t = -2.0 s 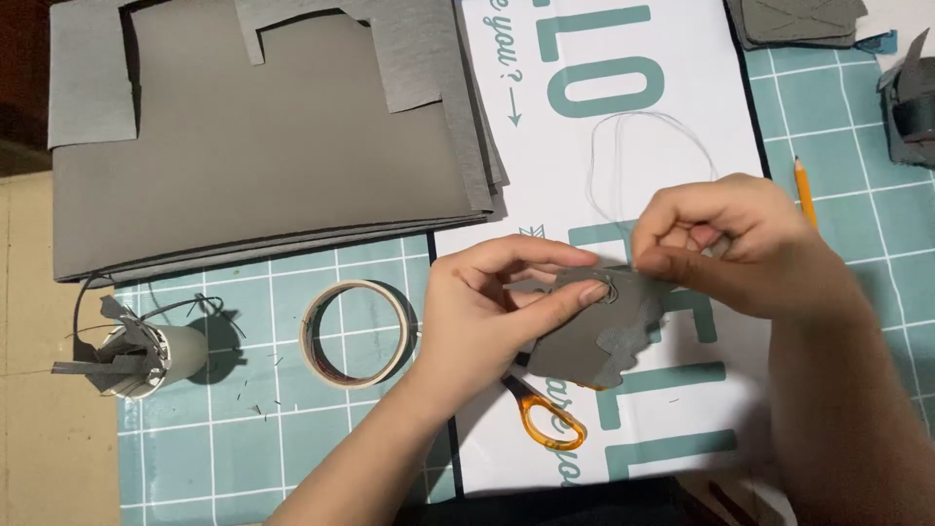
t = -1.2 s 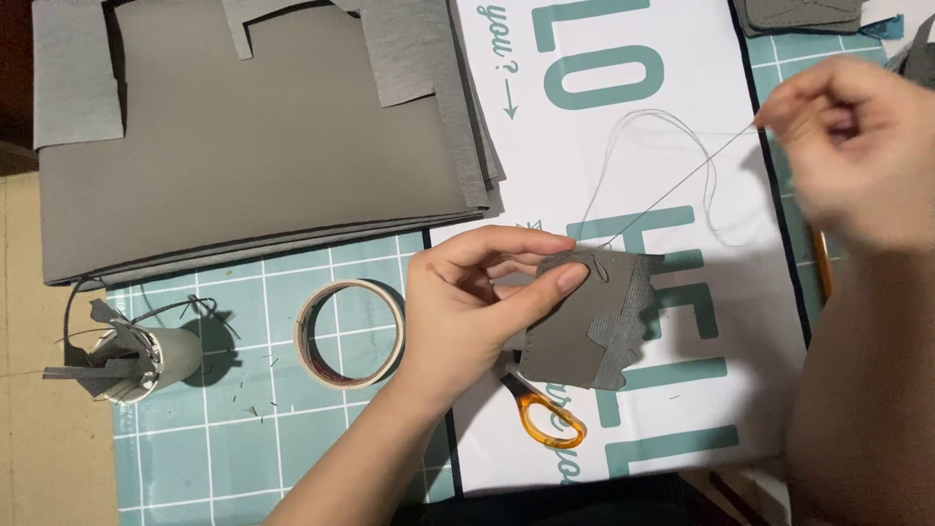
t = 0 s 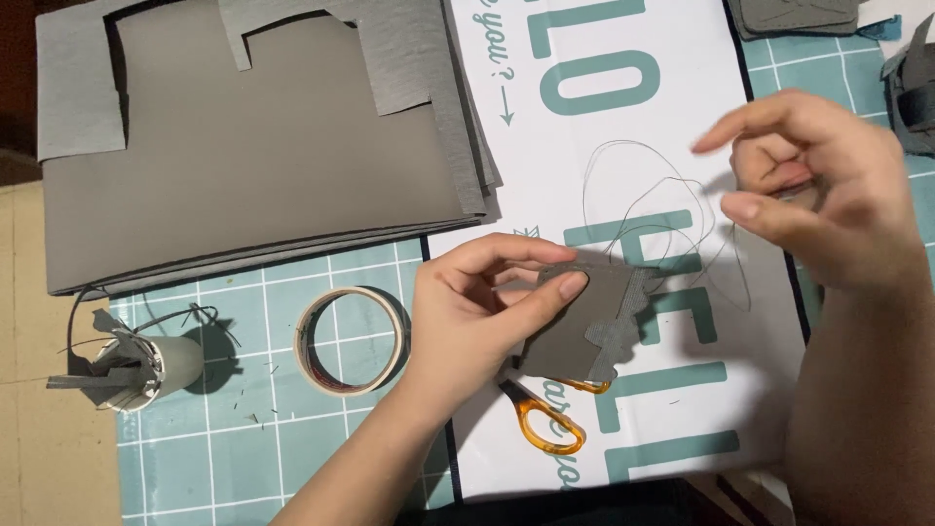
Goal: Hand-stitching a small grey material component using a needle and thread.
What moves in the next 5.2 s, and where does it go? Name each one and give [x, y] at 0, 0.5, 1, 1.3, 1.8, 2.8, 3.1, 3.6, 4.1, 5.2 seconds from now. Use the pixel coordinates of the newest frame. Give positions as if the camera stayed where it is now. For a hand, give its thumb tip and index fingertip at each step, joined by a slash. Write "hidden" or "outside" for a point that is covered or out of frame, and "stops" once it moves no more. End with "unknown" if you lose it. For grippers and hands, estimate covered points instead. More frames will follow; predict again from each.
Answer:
small grey scalloped fabric piece: [584, 324] [616, 328] [590, 311] [583, 294] [608, 282] [583, 270] [582, 269] [611, 291] [591, 269] [599, 362]
sewing needle with dark thread: [738, 197] [616, 255] [698, 212] [676, 241] [654, 265] [628, 331] [629, 332] [643, 306] [629, 318] [612, 295]
left hand: [576, 287]/[565, 259] [593, 302]/[589, 284] [572, 276]/[569, 257] [566, 266]/[563, 242] [582, 288]/[571, 268] [592, 346]/[589, 347] [590, 344]/[592, 341] [558, 320]/[591, 312] [567, 334]/[592, 328] [594, 305]/[590, 288]
right hand: [724, 199]/[710, 145] [613, 244]/[621, 274] [714, 165]/[660, 132] [679, 202]/[694, 192] [667, 264]/[664, 244] [676, 257]/[652, 301] [672, 258]/[655, 300] [677, 247]/[660, 278] [673, 249]/[653, 288] [629, 281]/[624, 279]

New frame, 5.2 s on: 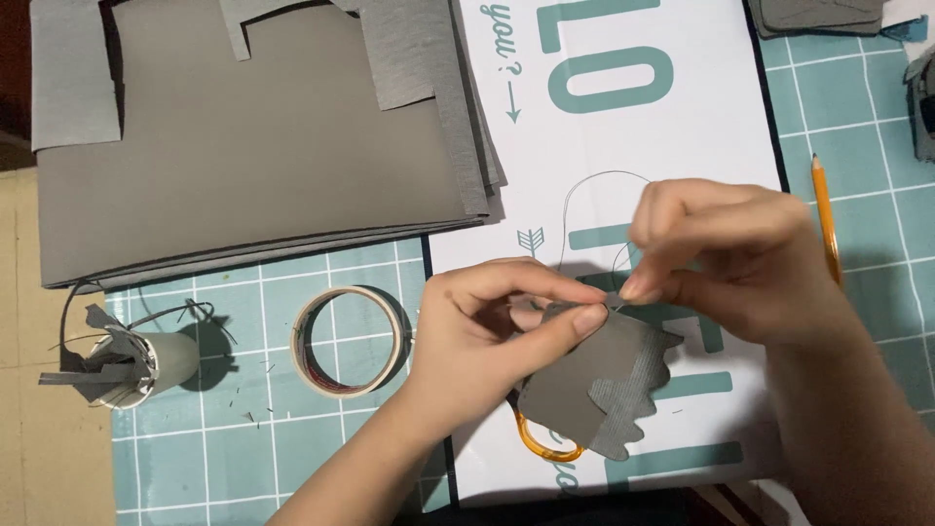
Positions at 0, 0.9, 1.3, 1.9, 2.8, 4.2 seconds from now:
small grey scalloped fabric piece: [602, 377] [583, 367] [579, 328] [594, 335] [650, 362] [641, 342]
sewing needle with dark thread: [617, 307] [595, 274] [581, 258] [594, 260] outside hidden
left hand: [599, 317]/[595, 299] [574, 288]/[571, 278] [568, 262]/[564, 260] [576, 268]/[568, 253] [612, 359]/[597, 337] [605, 360]/[578, 367]
right hand: [635, 293]/[630, 290] [615, 284]/[602, 262] [599, 307]/[592, 254] [594, 261]/[607, 271] outside/[916, 241] unknown

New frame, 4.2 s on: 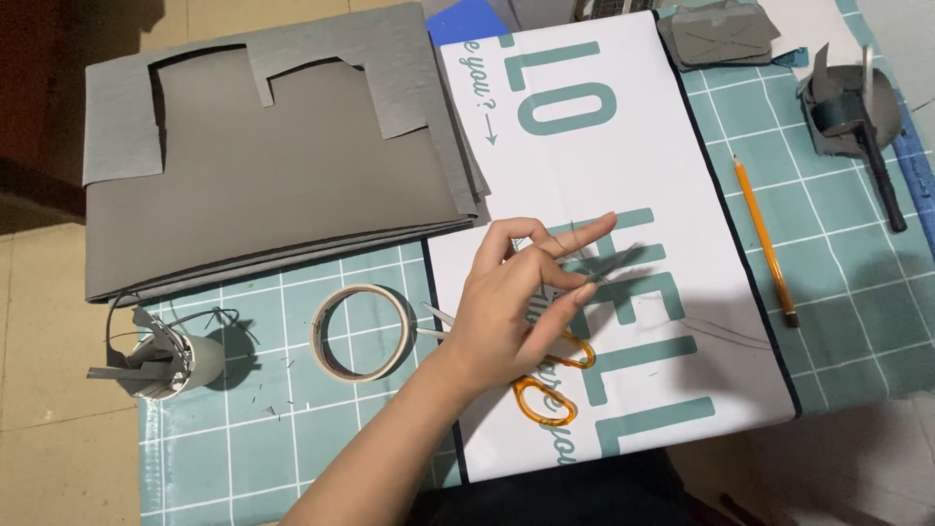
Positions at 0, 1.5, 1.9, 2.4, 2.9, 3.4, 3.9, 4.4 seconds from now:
small grey scalloped fabric piece: [611, 267] [568, 255] [554, 265] [577, 288] [572, 286] [578, 291] [587, 299] [587, 285]
sewing needle with dark thread: hidden [607, 285] [722, 308] [659, 264] [556, 291] [573, 290] [593, 266] [613, 238]
left hand: [585, 285]/[566, 295] [550, 250]/[540, 245] [533, 239]/[523, 241] [553, 257]/[541, 258] [554, 250]/[540, 257] [565, 267]/[548, 263] [567, 273]/[557, 263] [557, 255]/[558, 234]

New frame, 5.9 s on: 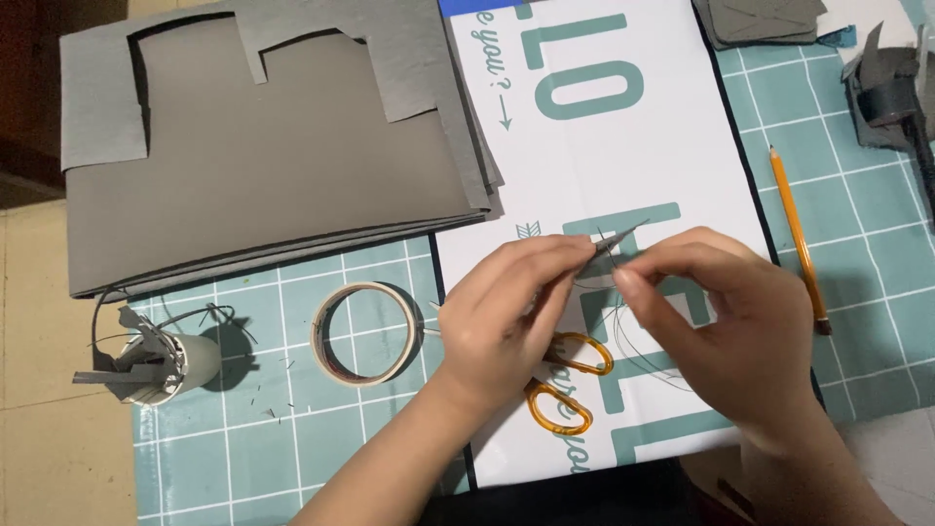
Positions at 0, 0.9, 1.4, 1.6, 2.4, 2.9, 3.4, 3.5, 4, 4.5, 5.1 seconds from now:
small grey scalloped fabric piece: [606, 251] [569, 237] [558, 253] [571, 258] [590, 310] [604, 348] [601, 332] [594, 331] [588, 298] [585, 303] [592, 336]
sewing needle with dark thread: [611, 263] [617, 248] [583, 227] [572, 206] [800, 77] [723, 163] [640, 256] [655, 248] [643, 288] [736, 211] [711, 209]
left hand: [568, 264]/[581, 257] [597, 286]/[600, 278] [553, 258]/[556, 255] [564, 259]/[561, 255] [565, 273]/[562, 277] [589, 303]/[577, 294] [574, 273]/[566, 273] [565, 266]/[555, 268] [548, 252]/[534, 252] [567, 270]/[557, 268] [573, 286]/[559, 277]
right hand: [625, 274]/[627, 281] [619, 221]/[617, 227] [590, 228]/[589, 206] [592, 236]/[594, 215] [862, 3]/[854, 3] [810, 98]/[802, 128] [641, 238]/[666, 281] [667, 217]/[683, 260] [624, 325]/[690, 327] [737, 204]/[733, 234] [695, 221]/[665, 151]

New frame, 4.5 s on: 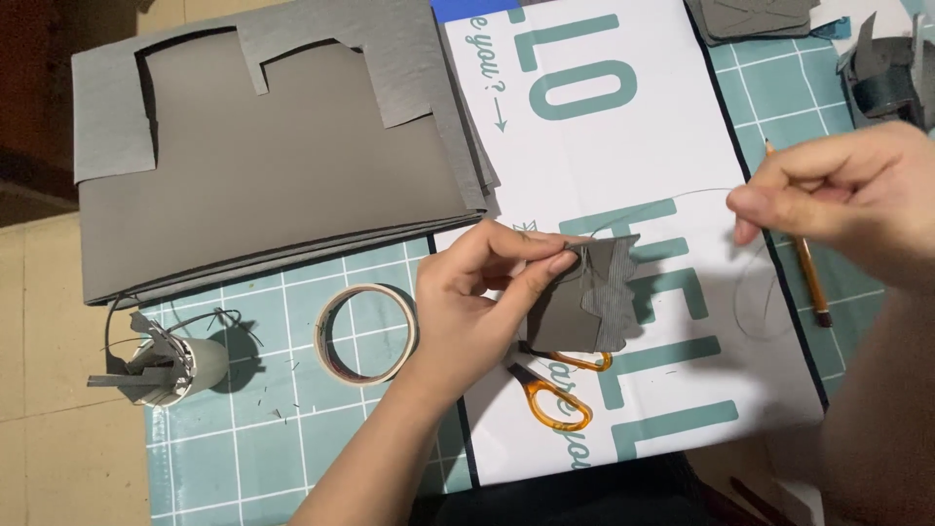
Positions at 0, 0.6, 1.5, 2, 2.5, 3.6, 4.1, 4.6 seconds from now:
small grey scalloped fabric piece: [581, 295] [589, 328] [585, 323] [592, 334] [595, 342] [593, 353] stops
sewing needle with dark thread: [733, 202] [706, 200] [836, 84] hidden hidden [799, 175] [667, 249] [643, 268]
left hand: [563, 264]/[553, 261] [570, 279]/[556, 270] [567, 268]/[554, 266] [572, 276]/[561, 274] [585, 286]/[574, 286] stops
right hand: [733, 195]/[731, 225] [690, 213]/[659, 144] [864, 48]/[843, 79] [906, 70]/[894, 58] unknown

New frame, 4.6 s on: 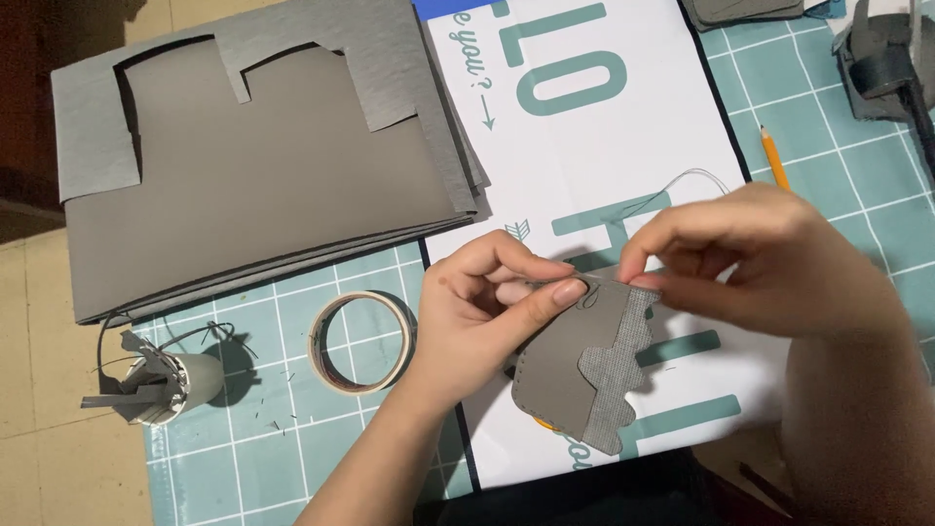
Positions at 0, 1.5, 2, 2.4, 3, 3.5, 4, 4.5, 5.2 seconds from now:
small grey scalloped fabric piece: [581, 362] [581, 362] [585, 360] [586, 343] [583, 331] [590, 304] [615, 277] [611, 240] [578, 273]
sewing needle with dark thread: [636, 266] [631, 265] [662, 224] [723, 211] [689, 233] [635, 276] [694, 224] [703, 216] [635, 226]
left hand: [573, 291]/[559, 288] [574, 294]/[559, 291] [574, 294]/[560, 291] [573, 287]/[558, 287] [571, 273]/[562, 268] [526, 223]/[573, 258] [576, 288]/[584, 257] [541, 257]/[548, 234] [563, 250]/[554, 240]
right hand: [641, 288]/[628, 281] [642, 273]/[639, 256] [660, 206]/[670, 208] [684, 225]/[666, 181] [651, 256]/[631, 199] [636, 242]/[645, 259] [648, 204]/[637, 204] [655, 175]/[656, 200] [604, 242]/[604, 254]

